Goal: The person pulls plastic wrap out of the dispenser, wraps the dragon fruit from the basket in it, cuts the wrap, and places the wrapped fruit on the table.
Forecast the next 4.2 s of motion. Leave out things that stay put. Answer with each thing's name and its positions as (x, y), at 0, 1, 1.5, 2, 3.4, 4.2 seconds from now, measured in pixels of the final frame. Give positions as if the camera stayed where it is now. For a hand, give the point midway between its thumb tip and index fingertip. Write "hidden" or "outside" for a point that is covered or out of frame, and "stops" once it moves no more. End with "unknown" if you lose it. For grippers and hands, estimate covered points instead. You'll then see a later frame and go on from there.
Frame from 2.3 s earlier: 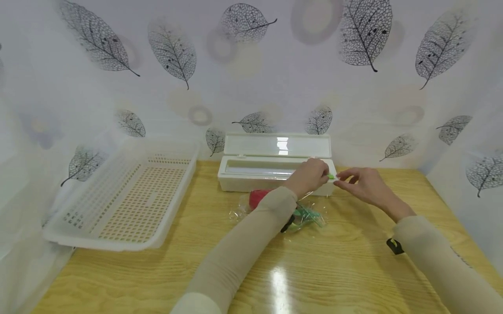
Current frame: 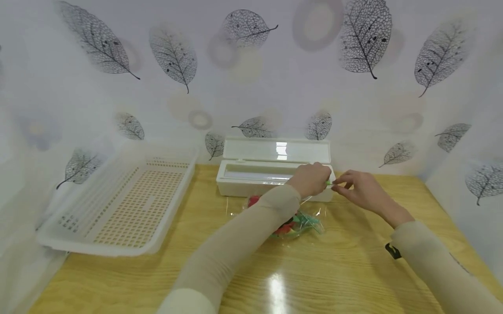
small green slide cutter: (329, 183) (323, 183) (322, 183) (322, 182) (319, 183) (316, 183)
left hand: (326, 182) (317, 182) (316, 183) (315, 183) (312, 181) (307, 170)
right hand: (334, 188) (334, 189) (324, 195) (327, 193) (329, 195) (331, 187)

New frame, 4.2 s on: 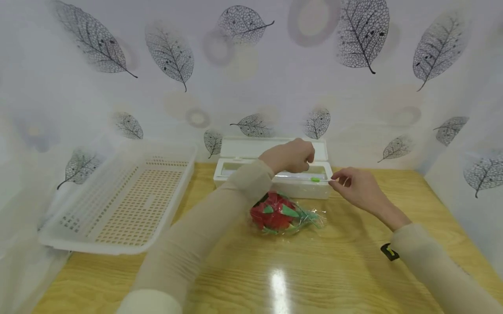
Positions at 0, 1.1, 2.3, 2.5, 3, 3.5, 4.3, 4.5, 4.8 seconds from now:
left hand: (306, 166) (312, 182) (312, 182) (311, 181) stops
right hand: (330, 183) (318, 184) stops

